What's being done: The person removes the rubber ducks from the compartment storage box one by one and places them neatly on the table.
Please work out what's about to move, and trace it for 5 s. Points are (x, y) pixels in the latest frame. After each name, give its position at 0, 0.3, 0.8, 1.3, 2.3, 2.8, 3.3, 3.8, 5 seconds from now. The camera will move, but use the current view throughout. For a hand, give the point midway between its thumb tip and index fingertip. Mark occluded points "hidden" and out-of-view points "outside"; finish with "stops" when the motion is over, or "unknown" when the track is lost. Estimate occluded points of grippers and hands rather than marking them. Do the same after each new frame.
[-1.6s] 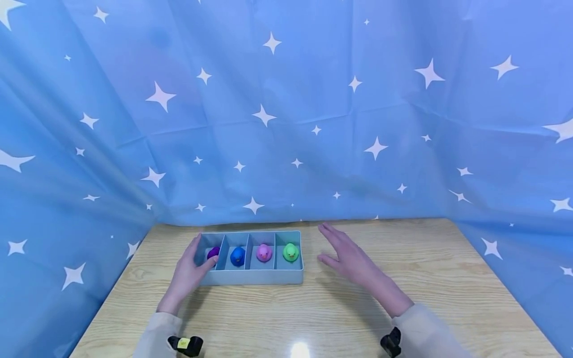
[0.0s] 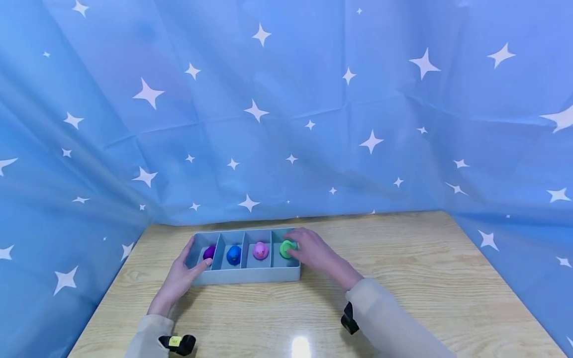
green rubber duck: (287, 250) (287, 250) (287, 250) (287, 250) (287, 252) (284, 252) (282, 249) (280, 246) (315, 237)
right hand: (292, 246) (291, 243) (287, 245) (289, 250) (294, 252) (291, 253) (287, 250) (285, 247) (319, 237)

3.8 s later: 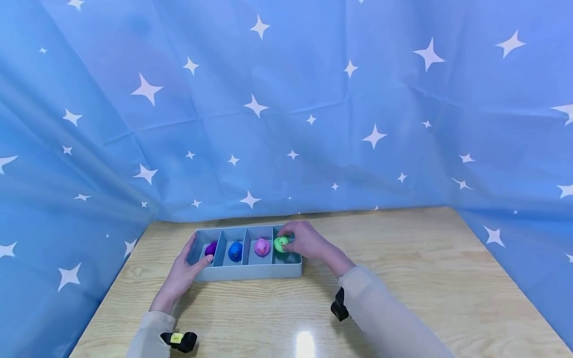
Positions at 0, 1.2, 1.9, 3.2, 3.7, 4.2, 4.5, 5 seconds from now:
green rubber duck: (281, 244) (316, 234) (324, 247) stops
right hand: (287, 244) (321, 234) (331, 248) (330, 248) (321, 235) (304, 237) (293, 238) (272, 236)

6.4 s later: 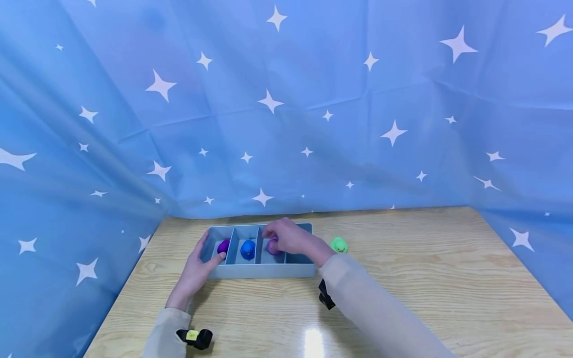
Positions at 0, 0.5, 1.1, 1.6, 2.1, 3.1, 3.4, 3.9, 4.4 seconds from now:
pink rubber duck: (274, 247) (274, 247) (273, 246) (273, 247) (273, 249) (269, 243) (273, 240) (292, 235) (318, 235)
right hand: (273, 243) (274, 243) (276, 244) (278, 247) (276, 249) (273, 243) (277, 239) (296, 236) (323, 236)

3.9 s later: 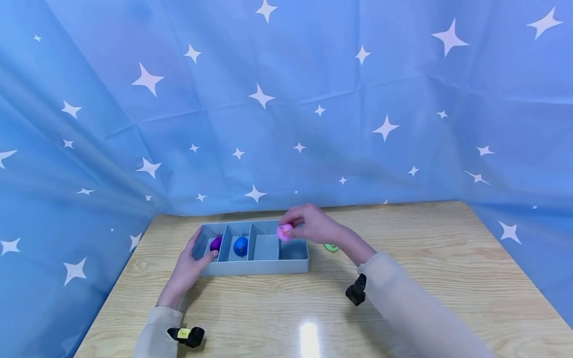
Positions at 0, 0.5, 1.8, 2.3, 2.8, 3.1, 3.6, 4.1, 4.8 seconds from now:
pink rubber duck: (285, 232) (311, 231) (359, 240) stops
right hand: (288, 232) (316, 232) (364, 242) (367, 243) (368, 244) (367, 244) (355, 229) (323, 219) (275, 231)

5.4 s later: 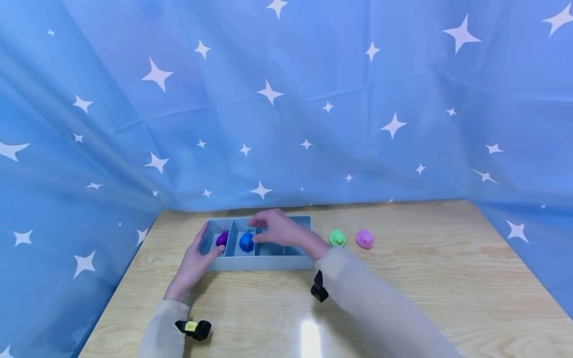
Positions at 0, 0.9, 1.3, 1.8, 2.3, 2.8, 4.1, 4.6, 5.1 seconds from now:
blue rubber duck: (246, 242) (246, 242) (246, 242) (246, 242) (246, 242) (245, 241) (251, 228) (278, 220) (317, 215)
right hand: (257, 233) (246, 237) (246, 242) (247, 240) (249, 240) (248, 242) (253, 229) (283, 221) (321, 216)

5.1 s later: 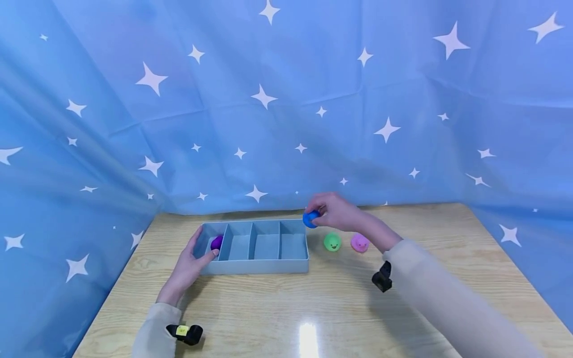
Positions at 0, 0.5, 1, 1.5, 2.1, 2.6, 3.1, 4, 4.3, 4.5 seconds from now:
blue rubber duck: (311, 219) (342, 221) (368, 229) (384, 238) (386, 242) stops
right hand: (315, 220) (349, 222) (376, 230) (391, 238) (393, 243) (395, 242) (395, 243) (351, 226) (329, 224) (314, 222)

